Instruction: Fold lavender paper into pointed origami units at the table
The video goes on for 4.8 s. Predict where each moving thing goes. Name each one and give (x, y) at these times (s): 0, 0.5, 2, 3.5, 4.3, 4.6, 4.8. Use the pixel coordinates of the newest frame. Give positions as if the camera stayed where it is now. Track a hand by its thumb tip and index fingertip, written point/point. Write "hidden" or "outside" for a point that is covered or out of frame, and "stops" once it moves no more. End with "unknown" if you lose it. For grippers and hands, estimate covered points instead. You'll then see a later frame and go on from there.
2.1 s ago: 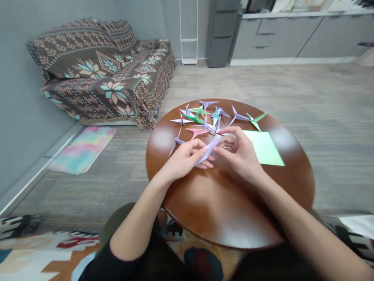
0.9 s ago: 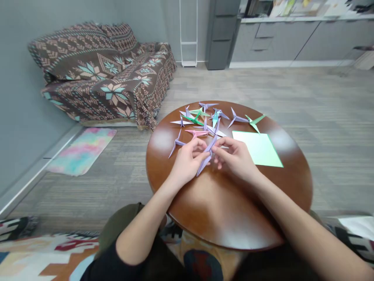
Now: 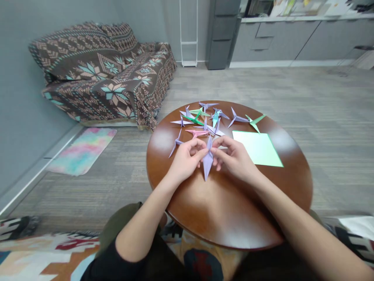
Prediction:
lavender folded origami paper: (208, 158) (206, 162) (208, 165) (203, 157) (202, 144) (202, 141) (201, 140)
left hand: (214, 149)/(207, 152) (213, 152)/(210, 155) (214, 153)/(208, 154) (207, 156)/(205, 151) (211, 149)/(206, 148) stops
right hand: (208, 149)/(212, 151) (205, 158)/(211, 162) (204, 159)/(208, 161) (212, 153)/(214, 157) (208, 153)/(214, 150) (208, 151)/(212, 151) (208, 152)/(211, 152)

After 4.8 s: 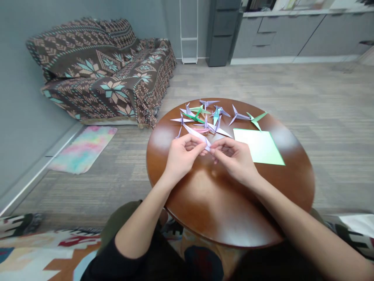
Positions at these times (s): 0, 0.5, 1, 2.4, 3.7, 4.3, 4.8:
lavender folded origami paper: (202, 138) (201, 138) (208, 137) (212, 158) (202, 163) (201, 163) (204, 163)
left hand: (212, 145)/(205, 146) (209, 144)/(204, 144) (213, 146)/(202, 130) (217, 147)/(208, 153) (219, 154)/(215, 163) (213, 161)/(210, 170) (210, 161)/(209, 172)
right hand: (209, 150)/(211, 151) (211, 155)/(221, 149) (203, 155)/(210, 155) (211, 154)/(212, 156) (212, 146)/(215, 153) (210, 155)/(212, 160) (214, 160)/(214, 163)

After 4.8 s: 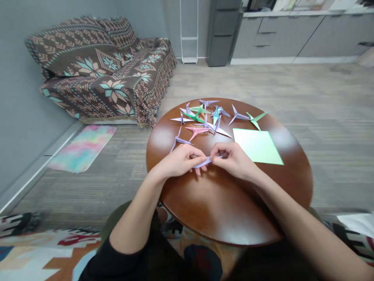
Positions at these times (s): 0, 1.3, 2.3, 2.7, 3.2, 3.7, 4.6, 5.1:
lavender folded origami paper: (204, 162) (204, 137) (201, 134) (196, 134) (203, 140) (201, 139) (211, 145) (214, 154)
left hand: (209, 160)/(208, 171) (207, 144)/(204, 143) (204, 137)/(198, 140) (198, 134)/(193, 139) (210, 143)/(206, 148) (206, 139)/(204, 147) (215, 146)/(209, 147) (216, 151)/(211, 147)
right hand: (213, 159)/(213, 163) (214, 148)/(215, 151) (211, 149)/(212, 152) (214, 150)/(215, 152) (213, 148)/(210, 149) (208, 153)/(200, 149) (208, 149)/(215, 145) (212, 144)/(219, 151)

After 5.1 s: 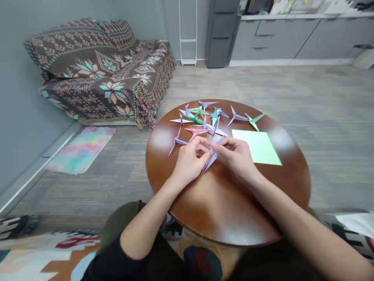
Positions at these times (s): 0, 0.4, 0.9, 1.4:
lavender folded origami paper: (213, 155) (209, 148) (207, 144) (209, 148)
left hand: (215, 152)/(210, 148) (210, 139)/(214, 148) (214, 148)/(213, 148) (217, 150)/(214, 153)
right hand: (211, 145)/(218, 152) (213, 152)/(205, 154) (209, 148)/(211, 148) (208, 148)/(214, 146)

